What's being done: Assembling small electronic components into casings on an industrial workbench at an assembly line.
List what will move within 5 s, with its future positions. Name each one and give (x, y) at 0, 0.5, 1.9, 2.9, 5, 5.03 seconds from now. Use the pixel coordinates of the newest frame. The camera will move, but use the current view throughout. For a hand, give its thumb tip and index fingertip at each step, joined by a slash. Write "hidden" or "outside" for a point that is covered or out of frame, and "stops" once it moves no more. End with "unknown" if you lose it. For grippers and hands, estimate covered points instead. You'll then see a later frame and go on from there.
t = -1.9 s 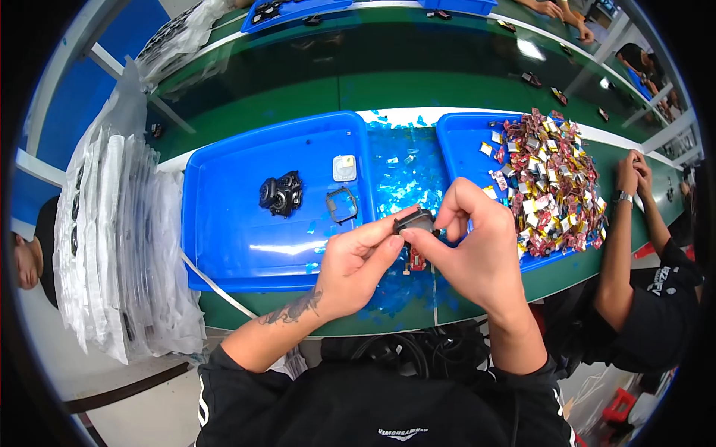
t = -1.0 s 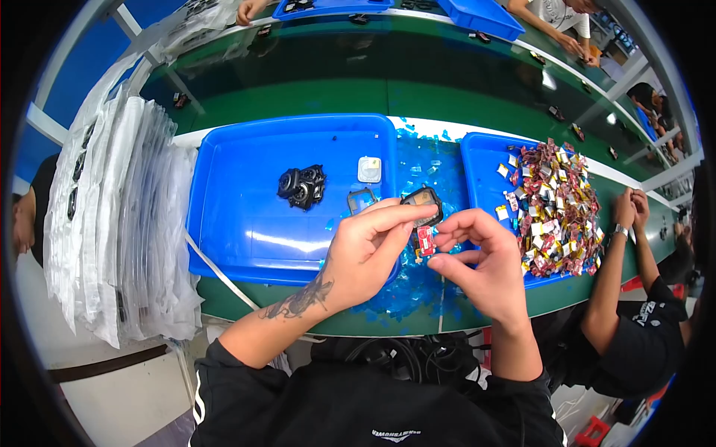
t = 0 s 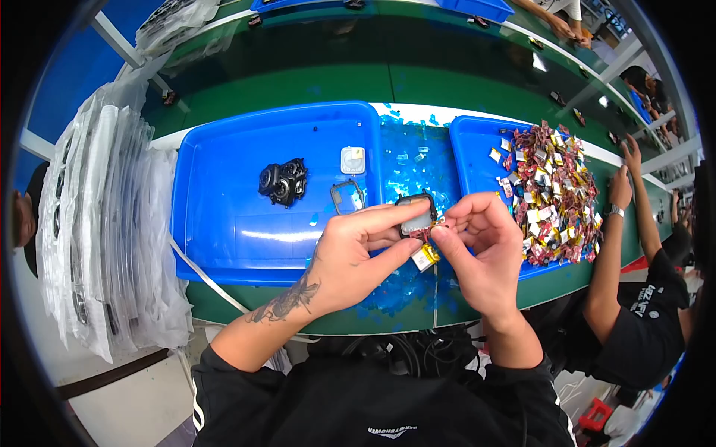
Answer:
black watch casing: (416, 215) (415, 210) (494, 89) stops
red circuit board with battery: (425, 244) (419, 235) (495, 83) stops
black watch casing: hidden hidden (318, 170) (399, 213) (388, 224) (389, 224)
red circuit board with battery: hidden hidden (502, 156) (434, 238) (430, 243) (430, 243)
left hand: (415, 244)/(426, 210) (409, 236)/(418, 190) (307, 151)/(314, 130) (416, 251)/(426, 231) (416, 252)/(418, 239) (417, 253)/(418, 240)
right hand: (430, 233)/(447, 216) (424, 227)/(446, 208) (507, 162)/(511, 155) (445, 240)/(448, 226) (444, 239)/(434, 236) (445, 240)/(434, 237)

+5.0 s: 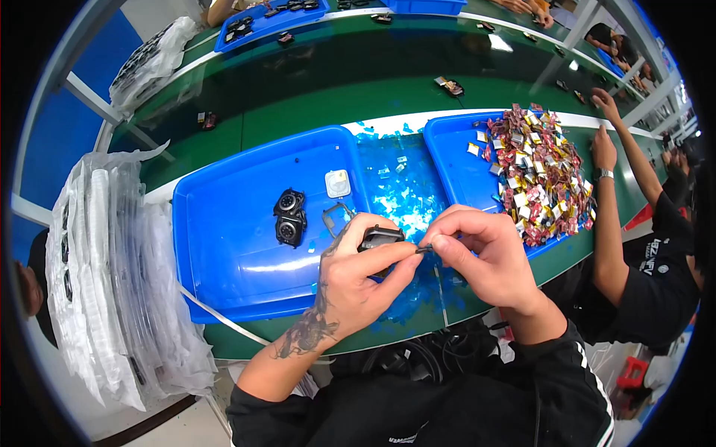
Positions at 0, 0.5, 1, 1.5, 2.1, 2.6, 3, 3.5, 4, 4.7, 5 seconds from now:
black watch casing: (380, 238) (383, 240) (391, 283) (405, 297) (405, 293) (408, 305) (405, 302) (412, 291) (407, 301) (400, 291) (374, 262)
red circuit board with battery: (423, 248) (425, 252) (400, 246) (397, 253) (393, 253) (397, 259) (394, 258) (396, 255) (399, 259) (397, 254) (414, 254)
left hand: (412, 259)/(411, 247) (408, 259)/(411, 248) (395, 264)/(411, 264) (400, 266)/(410, 274) (398, 261)/(408, 271) (403, 271)/(413, 282) (401, 267)/(411, 281) (402, 265)/(411, 278) (405, 269)/(412, 282) (399, 264)/(415, 268) (396, 256)/(407, 251)
right hand: (436, 242)/(426, 242) (444, 253)/(430, 249) (446, 280)/(452, 264) (444, 266)/(445, 259) (442, 269)/(441, 261) (443, 272)/(447, 266) (445, 264)/(449, 261) (443, 273)/(439, 264) (449, 266)/(449, 264) (461, 217)/(454, 214) (462, 220)/(449, 213)

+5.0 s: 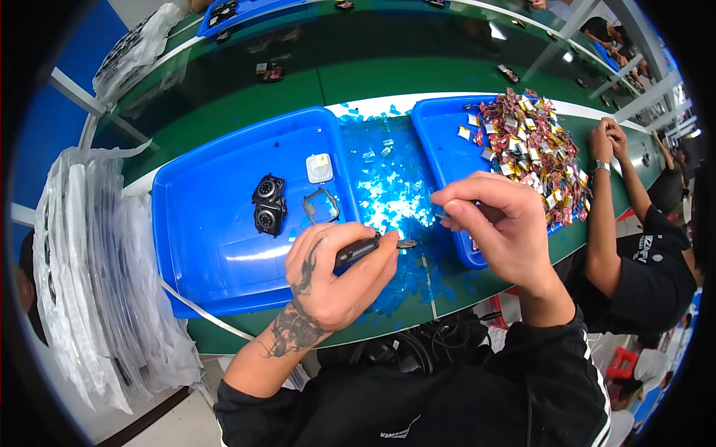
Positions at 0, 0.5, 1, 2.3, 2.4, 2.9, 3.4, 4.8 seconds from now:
black watch casing: (357, 251) (368, 282) (359, 246) (382, 201) (382, 200) (385, 210) (372, 195) (375, 210)
red circuit board with battery: (401, 244) (382, 247) (414, 253) (391, 235) (389, 252) (390, 237) (390, 223) (365, 227)
left hand: (381, 246)/(393, 240) (384, 257)/(393, 265) (399, 261)/(401, 246) (384, 236)/(375, 172) (388, 234)/(378, 174) (382, 240)/(381, 181) (370, 220)/(356, 167) (377, 233)/(372, 188)
right hand: (453, 208)/(438, 199) (448, 236)/(435, 223) (421, 258)/(416, 234) (395, 216)/(390, 204) (391, 217)/(391, 207) (388, 215)/(413, 204) (404, 235)/(405, 212) (388, 227)/(394, 184)

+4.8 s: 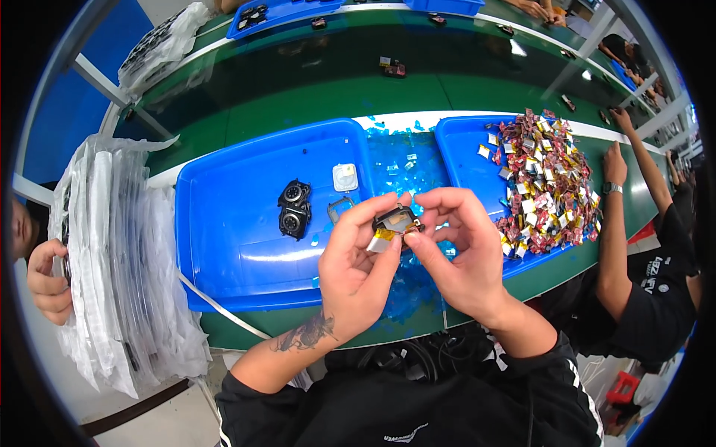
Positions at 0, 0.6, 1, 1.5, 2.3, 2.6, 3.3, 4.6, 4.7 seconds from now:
black watch casing: (397, 221) (392, 220) (381, 225) (376, 226) (386, 224) (383, 225) (371, 155) (423, 81) (423, 81)
red circuit board with battery: (387, 237) (385, 229) (371, 235) (366, 237) (376, 233) (371, 232) (368, 173) (415, 77) (415, 77)
black watch casing: (293, 222) (293, 222) (293, 222) (293, 222) (293, 222) (293, 222) hidden (367, 214) (368, 212)
left hand: (398, 244)/(396, 200) (384, 228)/(385, 188) (384, 228)/(384, 191) (384, 230)/(381, 193) (385, 231)/(380, 195) (380, 221)/(380, 197) (321, 197)/(302, 162) (381, 229)/(387, 198) (391, 234)/(395, 201)
right hand: (408, 239)/(417, 198) (412, 233)/(426, 218) (411, 235)/(422, 223) (414, 233)/(431, 215) (406, 230)/(422, 191) (406, 225)/(415, 187) (399, 154)/(396, 141) (502, 174)/(499, 147) (498, 186)/(494, 158)

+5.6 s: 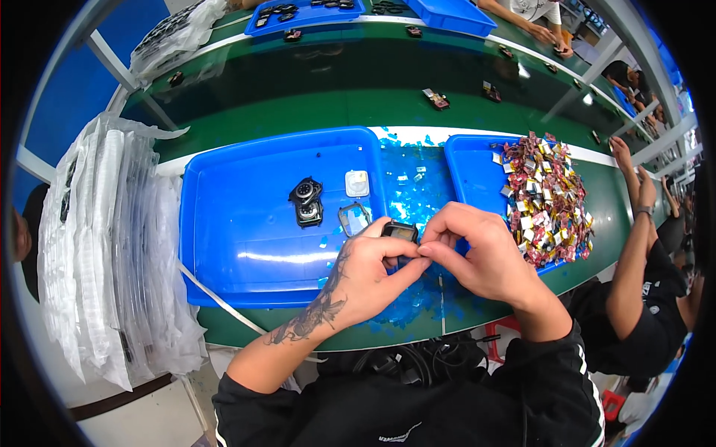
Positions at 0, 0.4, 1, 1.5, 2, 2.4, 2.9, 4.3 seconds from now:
black watch casing: (399, 234) (397, 229) (402, 224) (406, 216) (413, 221) (414, 225) (407, 210) (420, 229)
red circuit board with battery: (425, 249) (425, 249) (439, 260) (433, 241) (437, 264) (422, 267) (428, 240) (427, 252)
left hand: (423, 266)/(421, 257) (420, 253)/(422, 245) (415, 244)/(427, 220) (406, 241)/(406, 195) (412, 247)/(414, 199) (408, 245)/(412, 202) (411, 250)/(420, 218) (416, 254)/(421, 203)
right hand: (425, 254)/(429, 247) (427, 244)/(434, 238) (453, 239)/(450, 228) (418, 232)/(415, 217) (422, 233)/(424, 227) (424, 234)/(439, 235) (440, 250)/(440, 236) (433, 249)/(446, 213)

